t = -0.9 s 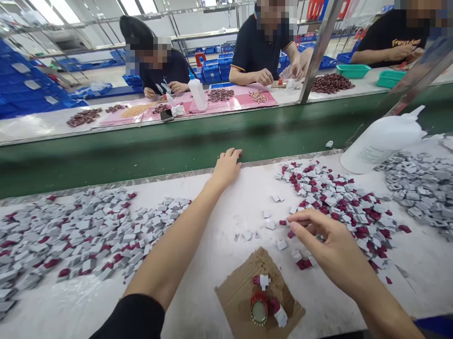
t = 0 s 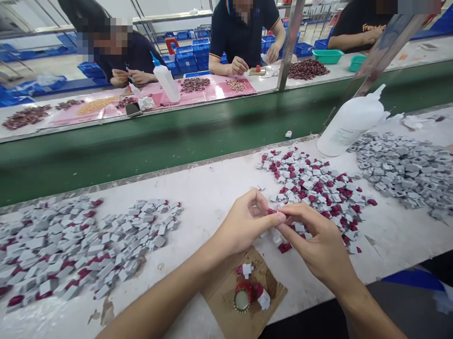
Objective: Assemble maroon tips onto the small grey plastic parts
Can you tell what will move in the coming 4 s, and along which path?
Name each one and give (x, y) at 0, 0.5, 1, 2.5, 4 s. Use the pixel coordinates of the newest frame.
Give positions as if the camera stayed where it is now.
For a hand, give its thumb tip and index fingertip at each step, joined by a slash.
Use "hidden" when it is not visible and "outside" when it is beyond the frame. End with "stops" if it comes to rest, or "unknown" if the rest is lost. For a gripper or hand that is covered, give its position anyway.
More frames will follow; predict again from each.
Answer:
grey part with maroon tip: (273, 213) (292, 213) (268, 258) (287, 222) hidden
small grey plastic block: hidden (258, 186) hidden (261, 208) hidden
left hand: (294, 216)/(268, 210) (254, 195)/(260, 188) (247, 190)/(251, 189) (270, 214)/(264, 209) (196, 181)/(195, 170)
right hand: (278, 220)/(274, 211) (290, 219)/(289, 211) (276, 260)/(267, 261) (293, 222)/(293, 214) (287, 221)/(282, 222)

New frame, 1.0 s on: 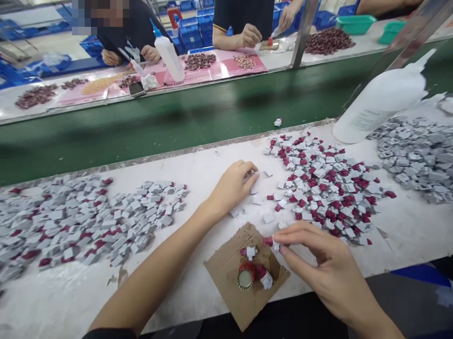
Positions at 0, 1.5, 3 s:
grey part with maroon tip: (273, 243) (296, 209) hidden
left hand: (252, 176)/(256, 175) (277, 200)/(271, 194) (200, 165)/(199, 154)
right hand: (280, 245)/(271, 246) (301, 209)/(301, 201) (294, 208)/(288, 209)

